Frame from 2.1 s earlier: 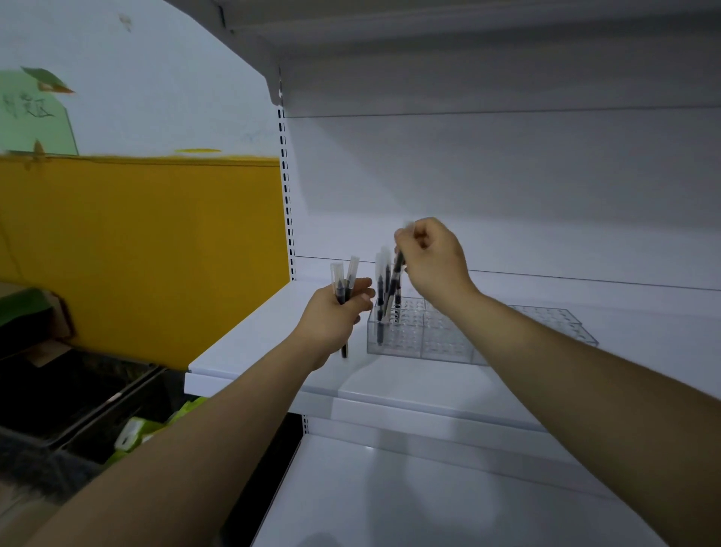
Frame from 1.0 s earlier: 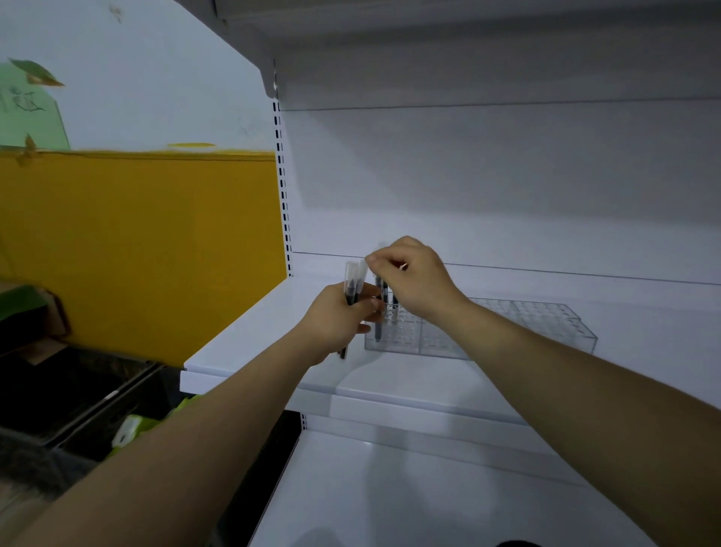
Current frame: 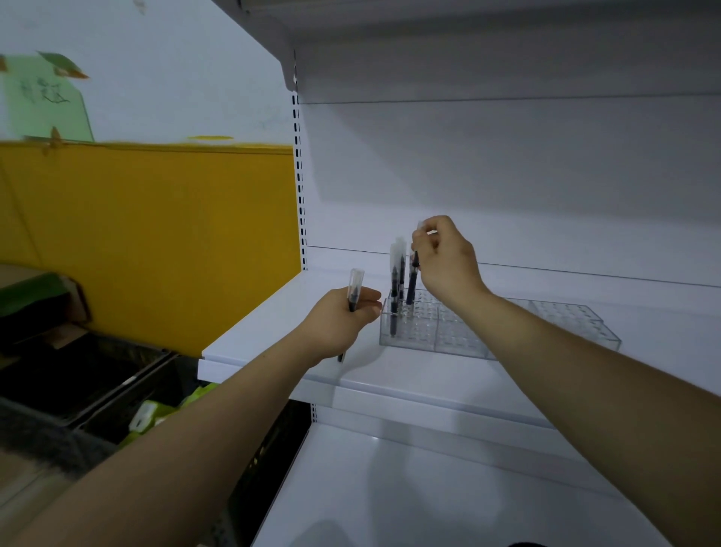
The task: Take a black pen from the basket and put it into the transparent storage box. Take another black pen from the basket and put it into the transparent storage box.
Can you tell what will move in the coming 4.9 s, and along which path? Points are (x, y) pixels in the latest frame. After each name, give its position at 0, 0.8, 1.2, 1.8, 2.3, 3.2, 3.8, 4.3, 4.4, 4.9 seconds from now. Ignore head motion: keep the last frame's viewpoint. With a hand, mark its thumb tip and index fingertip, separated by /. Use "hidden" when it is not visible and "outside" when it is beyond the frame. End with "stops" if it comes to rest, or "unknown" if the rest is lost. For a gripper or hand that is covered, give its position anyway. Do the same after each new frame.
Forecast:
black pen with clear cap: (413, 268) (413, 281) (413, 286) hidden hidden hidden hidden hidden hidden hidden
black pen with clear cap: (350, 312) (368, 319) (409, 269) (415, 275) (406, 297) hidden hidden hidden hidden hidden
left hand: (376, 305)/(378, 295) (396, 306)/(399, 314) (388, 328)/(372, 306) (376, 359)/(356, 331) (374, 357)/(357, 331) outside outside outside outside outside
right hand: (420, 226)/(418, 226) (370, 267)/(369, 279) (428, 213)/(426, 225) (421, 225)/(420, 228) (402, 256)/(408, 264) (148, 495)/(182, 439) outside outside outside outside

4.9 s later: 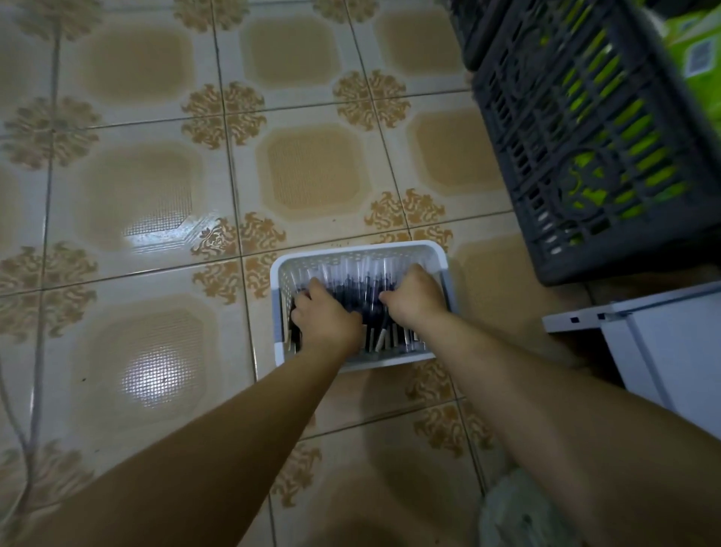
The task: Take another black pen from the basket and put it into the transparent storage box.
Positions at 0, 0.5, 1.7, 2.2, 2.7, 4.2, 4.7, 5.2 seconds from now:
bunch of black pens: (360, 299) (359, 301) (384, 266) hidden hidden hidden hidden hidden
left hand: (352, 310)/(310, 277) (364, 309)/(331, 291) (398, 276)/(412, 250) unknown
right hand: (383, 292)/(403, 276) (370, 283)/(384, 272) (401, 242)/(402, 227) unknown

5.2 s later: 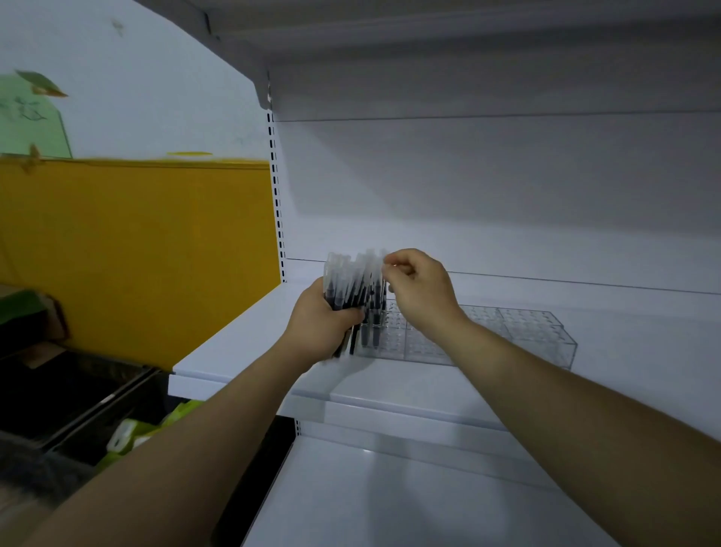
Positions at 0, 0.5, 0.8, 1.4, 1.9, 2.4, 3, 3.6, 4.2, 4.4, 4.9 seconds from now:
bunch of black pens: (345, 302) (355, 299) (349, 305) (346, 305) (354, 301) (351, 304) (348, 306) (362, 300) (346, 303) stops
black pen with clear cap: hidden (387, 292) (409, 257) (393, 281) (394, 287) (394, 287) hidden hidden hidden hidden hidden
black pen with clear cap: hidden hidden hidden hidden (370, 293) (414, 268) (395, 286) hidden hidden hidden hidden
left hand: (360, 309)/(359, 288) (371, 305)/(371, 284) (366, 311)/(364, 289) (364, 310)/(362, 291) (369, 306)/(368, 287) (366, 312)/(364, 293) (361, 314)/(361, 295) (375, 310)/(374, 296) (361, 312)/(361, 301) stops
right hand: (385, 264)/(382, 262) (396, 260)/(398, 264) (425, 226)/(423, 228) (397, 251)/(397, 254) (376, 259)/(374, 273) (429, 233)/(424, 234) (394, 261)/(396, 267) (392, 255)/(391, 259) (395, 259)/(393, 258) (394, 260)/(395, 261) (392, 274)/(396, 284)

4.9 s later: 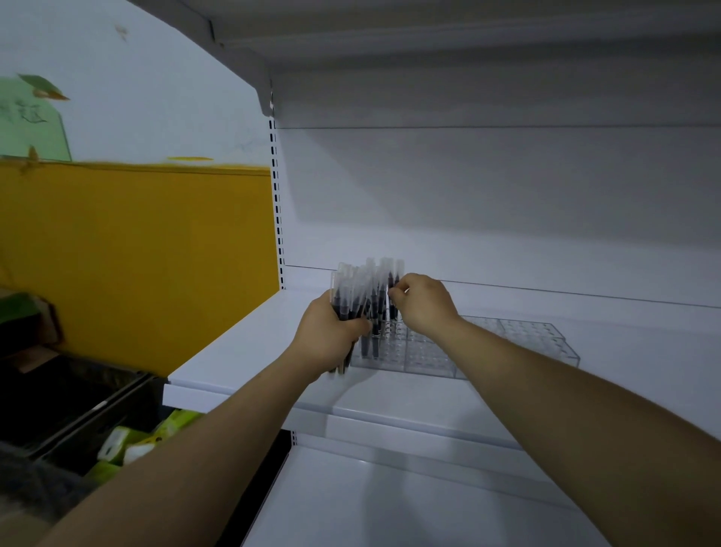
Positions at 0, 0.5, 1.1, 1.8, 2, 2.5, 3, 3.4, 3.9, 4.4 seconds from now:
bunch of black pens: (350, 312) (356, 312) (335, 311) (335, 314) (336, 314) (350, 309) (338, 314) (337, 316) (346, 315) (335, 318)
black pen with clear cap: hidden (374, 306) (409, 283) (392, 300) (392, 304) hidden hidden hidden hidden hidden
black pen with clear cap: hidden hidden hidden hidden hidden (368, 308) (403, 285) (389, 309) hidden hidden
black pen with clear cap: hidden hidden hidden hidden hidden hidden hidden hidden (365, 314) (410, 288)
left hand: (366, 321)/(366, 310) (375, 317)/(374, 301) (351, 315)/(347, 309) (349, 320)/(347, 311) (356, 321)/(354, 308) (367, 316)/(372, 295) (353, 314)/(356, 313) (352, 324)/(351, 325) (365, 316)/(370, 308) (352, 322)/(350, 329)
right hand: (393, 284)/(397, 294) (378, 275)/(371, 271) (429, 234)/(432, 241) (394, 267)/(396, 265) (391, 278)/(394, 280) (374, 281)/(373, 292) (411, 246)/(406, 248) (389, 275)/(389, 276) (373, 290)/(369, 285) (428, 241)/(421, 249)

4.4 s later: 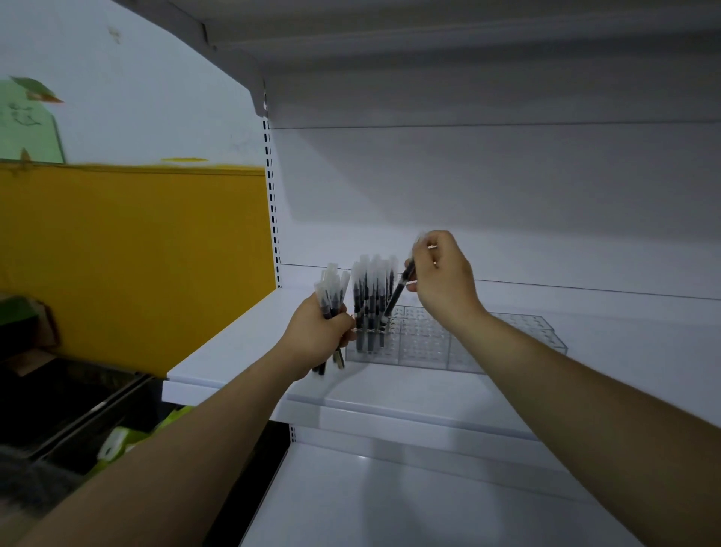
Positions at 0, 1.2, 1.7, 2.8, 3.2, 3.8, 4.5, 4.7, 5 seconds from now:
bunch of black pens: (330, 314) (360, 311) (356, 311) (351, 314) (349, 313) (362, 311) (344, 315) (345, 315) (358, 313)
black pen with clear cap: hidden (374, 310) (419, 274) (403, 281) (399, 295) hidden hidden hidden hidden
left hand: (346, 316)/(345, 323) (386, 312)/(381, 304) (371, 303)/(377, 306) (369, 302)/(371, 305) (368, 306)/(371, 311) (379, 299)/(386, 307) (363, 298)/(368, 297) (365, 301)/(371, 302) (376, 300)/(385, 305)
right hand: (418, 237)/(412, 244) (378, 287)/(372, 286) (444, 235)/(442, 241) (410, 253)/(408, 256) (402, 272)/(408, 279) (407, 250)/(405, 260) (399, 255)/(403, 260) (399, 267)/(408, 274) (380, 274)/(374, 276)

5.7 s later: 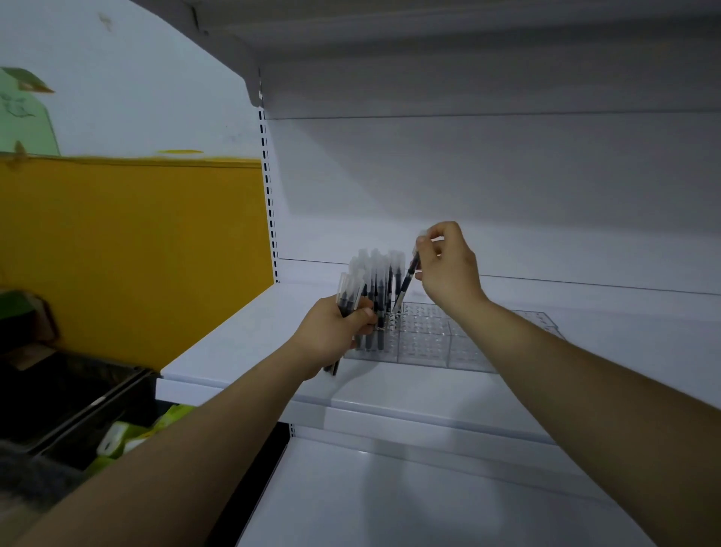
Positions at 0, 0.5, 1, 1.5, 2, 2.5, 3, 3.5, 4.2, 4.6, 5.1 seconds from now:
bunch of black pens: (346, 316) (343, 314) (359, 310) (340, 322) (338, 318) (350, 316) hidden hidden hidden hidden hidden
black pen with clear cap: (409, 275) (398, 289) hidden hidden hidden hidden hidden hidden hidden hidden hidden
black pen with clear cap: hidden hidden (370, 306) (406, 271) (395, 296) hidden hidden hidden hidden hidden hidden
black pen with clear cap: hidden hidden hidden hidden hidden hidden (349, 325) (343, 323) (351, 320) (386, 301) (402, 298)
left hand: (369, 306)/(375, 306) (368, 303)/(375, 304) (383, 301)/(393, 304) (364, 310)/(374, 311) (362, 305)/(370, 301) (375, 302)/(384, 308) (378, 320)/(385, 324) (366, 322)/(370, 320) (372, 327)/(375, 330) (380, 346)/(370, 330) (352, 378)/(336, 354)
right hand: (421, 233)/(423, 236) (401, 258)/(405, 254) (380, 276)/(374, 285) (430, 224)/(426, 229) (395, 264)/(396, 265) (380, 273)/(368, 266) (424, 225)/(421, 234) (401, 245)/(404, 250) (384, 267)/(379, 270) (395, 255)/(391, 263) (409, 249)/(406, 252)

